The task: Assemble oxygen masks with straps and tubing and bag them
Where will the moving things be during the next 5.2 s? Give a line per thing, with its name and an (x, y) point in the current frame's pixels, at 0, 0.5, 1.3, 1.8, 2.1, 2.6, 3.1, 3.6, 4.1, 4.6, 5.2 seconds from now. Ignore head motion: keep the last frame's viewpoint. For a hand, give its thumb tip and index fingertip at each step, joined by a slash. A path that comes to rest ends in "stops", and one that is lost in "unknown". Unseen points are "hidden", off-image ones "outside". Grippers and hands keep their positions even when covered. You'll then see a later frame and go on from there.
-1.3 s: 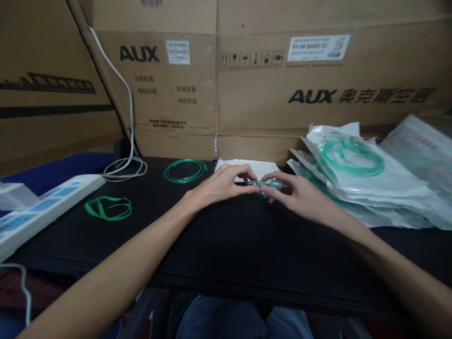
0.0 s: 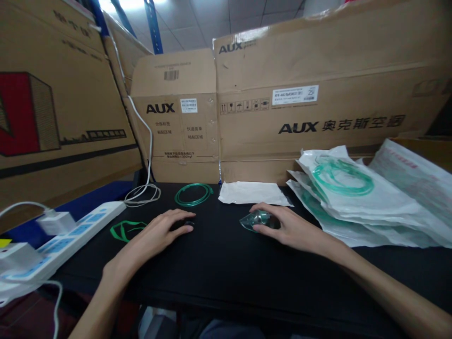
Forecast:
clear green oxygen mask: (254, 220) (250, 226) (219, 213) (218, 211) stops
small bent nose clip: (189, 223) (180, 230) stops
white and clear packaging pouch: (350, 185) (350, 185) (350, 185) (350, 185) (350, 185) (350, 185) (343, 183) (344, 171) (301, 159) (254, 170) (250, 166)
coiled green tubing: (343, 178) (343, 178) (343, 178) (343, 178) (343, 178) (343, 178) (341, 176) (340, 162) (294, 153) (250, 166) (249, 168)
clear green oxygen mask: hidden hidden hidden hidden hidden hidden hidden hidden (287, 141) (253, 156) (245, 158)
left hand: (192, 226)/(196, 216) (183, 224)/(184, 225) (220, 180)/(222, 184) (223, 180)/(226, 181) (225, 179)/(227, 181) (289, 182)/(288, 192) (324, 171)/(317, 180) (314, 153)/(321, 162) (266, 152)/(271, 161) (227, 160)/(235, 177) (224, 161)/(237, 176)
right hand: (255, 227)/(250, 215) (252, 233)/(246, 219) (220, 219)/(217, 207) (222, 215)/(219, 198) (286, 172)/(287, 174) (353, 165)/(357, 168) (348, 169)/(353, 171) (372, 153)/(373, 154) (324, 157)/(317, 157) (311, 164)/(304, 169) (275, 186)/(273, 181)

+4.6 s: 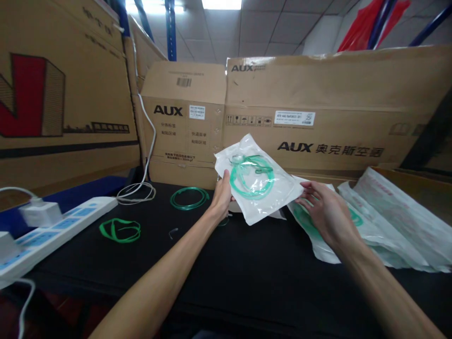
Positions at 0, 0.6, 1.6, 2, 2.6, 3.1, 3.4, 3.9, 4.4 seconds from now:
white and clear packaging pouch: (256, 181) (251, 178) (225, 166) (228, 174) (249, 202) (254, 202) stops
coiled green tubing: (252, 177) (247, 181) (275, 192) (324, 175) (323, 178) (334, 175) (336, 178) (328, 180) (318, 241)
clear green oxygen mask: (256, 168) (248, 168) (260, 186) (301, 163) (296, 171) (293, 172) (289, 178) (282, 183) (267, 250)
green elastic strap: hidden hidden (271, 179) (320, 155) (321, 165) (319, 163) (308, 167) (297, 170) (272, 227)
left hand: (229, 168)/(236, 185) (227, 169)/(238, 185) (207, 171)/(218, 171) (224, 179)/(230, 177) (251, 197)/(254, 208) (262, 204)/(259, 196) (254, 205)/(249, 200) (277, 212)/(255, 198) (262, 199)/(265, 205)
right hand: (307, 181)/(301, 185) (274, 198)/(272, 193) (303, 186)/(304, 192) (358, 179)/(360, 181) (357, 179)/(361, 181) (353, 179)/(353, 179) (345, 179)/(342, 180) (339, 181)/(333, 182) (326, 231)/(316, 235)

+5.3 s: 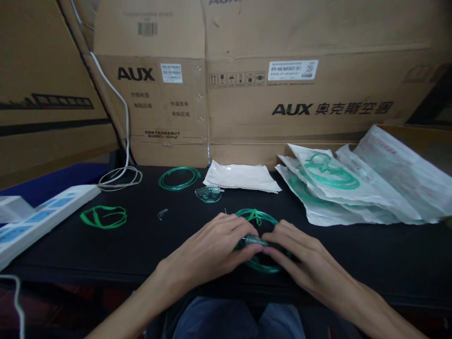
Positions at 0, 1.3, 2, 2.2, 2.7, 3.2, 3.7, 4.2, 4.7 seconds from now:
coiled green tubing: (260, 240) (255, 238) (259, 249) (262, 253) (278, 216) (247, 177) (260, 188) (264, 208) (265, 211)
clear green oxygen mask: (242, 241) (179, 250) (208, 255) (202, 252) (204, 248) (188, 256) stops
green elastic strap: (254, 218) (217, 230) (180, 222) (227, 236) (230, 238) (204, 231) stops
left hand: (260, 252)/(259, 242) (200, 249)/(207, 239) (229, 260)/(244, 238) (222, 251)/(231, 232) (220, 249)/(229, 244) (218, 212)/(216, 200) (217, 216)/(217, 211) (224, 210)/(224, 216) (249, 213)/(248, 218)
right hand: (266, 251)/(254, 246) (269, 256)/(251, 239) (271, 292)/(256, 269) (278, 299)/(260, 275) (297, 229)/(287, 230) (258, 174)/(258, 184) (274, 182)/(275, 196) (281, 217)/(271, 216) (276, 221)/(264, 218)

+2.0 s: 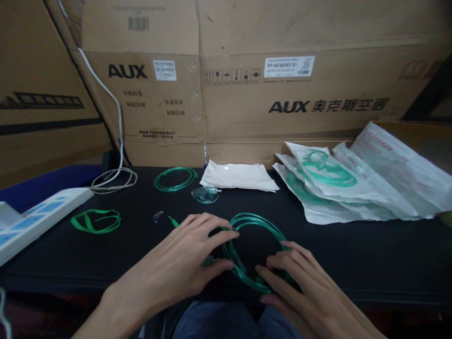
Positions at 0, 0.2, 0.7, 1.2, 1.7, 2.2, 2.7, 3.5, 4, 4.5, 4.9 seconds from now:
coiled green tubing: (257, 250) (260, 255) (276, 216) (246, 178) (259, 187) (262, 208) (263, 211) (270, 219) (206, 189) (162, 170) (163, 175)
clear green oxygen mask: (205, 259) (199, 256) (201, 251) (183, 260) stops
green elastic strap: (177, 224) (225, 237) (226, 240) (174, 238) stops
left hand: (227, 263)/(242, 239) (220, 253)/(229, 234) (218, 251)/(227, 245) (215, 213)/(212, 201) (214, 217)/(214, 212) (221, 210)/(221, 217) (246, 214)/(245, 219) (263, 222)/(269, 217) (246, 239)/(252, 223) (147, 157)/(153, 159) (165, 171)/(158, 171)
right hand: (270, 295)/(255, 271) (277, 302)/(258, 278) (295, 230)/(285, 231) (255, 174)/(255, 184) (271, 182)/(273, 196) (279, 217)/(269, 216) (274, 222)/(262, 219) (266, 225)/(257, 225) unknown

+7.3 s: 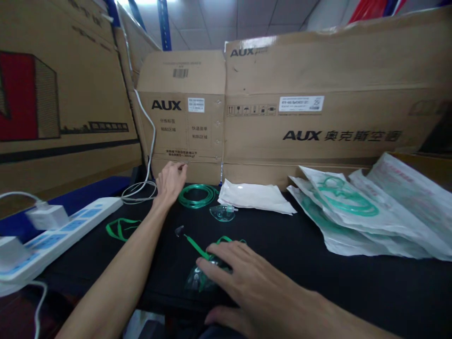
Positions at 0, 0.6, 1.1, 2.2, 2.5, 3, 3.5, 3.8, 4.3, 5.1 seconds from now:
clear green oxygen mask: (203, 277) (252, 220) (252, 212) (257, 218) (259, 220) (263, 216) (257, 219) (265, 212) (260, 216) (271, 209)
green elastic strap: (205, 250) (255, 230) (255, 236) (243, 259) (230, 254) (239, 244) (236, 259) (245, 248) (245, 259) (249, 247)
left hand: (187, 167)/(186, 166) (236, 178)/(236, 186) (249, 215)/(246, 207) (257, 222)/(257, 230) (256, 221)/(253, 228) (244, 215)/(239, 221) (255, 225)/(252, 227) (246, 220)/(241, 223) (256, 225)/(255, 218) (240, 216)/(237, 221)
right hand: (206, 325)/(196, 262) (251, 230)/(248, 213) (259, 211)/(255, 212) (259, 219)/(253, 215) (260, 227)/(255, 215) (264, 222)/(261, 214) (259, 228)/(255, 218) (264, 221)/(264, 210) (260, 224)/(258, 214) (270, 217)/(267, 206)

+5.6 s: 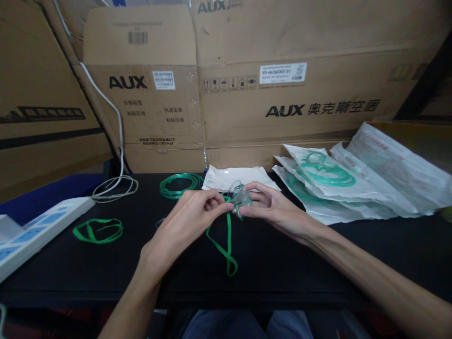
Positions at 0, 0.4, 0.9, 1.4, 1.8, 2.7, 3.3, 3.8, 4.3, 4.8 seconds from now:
clear green oxygen mask: (240, 200) (235, 216) (239, 218) (239, 219) (239, 215) (242, 214) (242, 210) (242, 217) (243, 201) (249, 198)
green elastic strap: (226, 243) (216, 243) (218, 241) (217, 245) (217, 244) (216, 251) (229, 249) (216, 258) (213, 266) (144, 186)
left hand: (235, 205)/(227, 211) (231, 207)/(224, 215) (234, 209)/(225, 213) (237, 217)/(226, 222) (236, 212)/(222, 222) (240, 219)/(230, 230) (232, 204)/(232, 214) (238, 211)/(234, 217) (245, 222)/(236, 230) (132, 168)/(132, 172)
right hand: (240, 214)/(241, 196) (237, 208)/(236, 204) (239, 212)/(238, 215) (240, 212)/(240, 215) (240, 210)/(240, 212) (241, 209)/(237, 215) (243, 208)/(239, 210) (245, 217)/(238, 217) (251, 198)/(249, 203) (255, 194)/(251, 198)

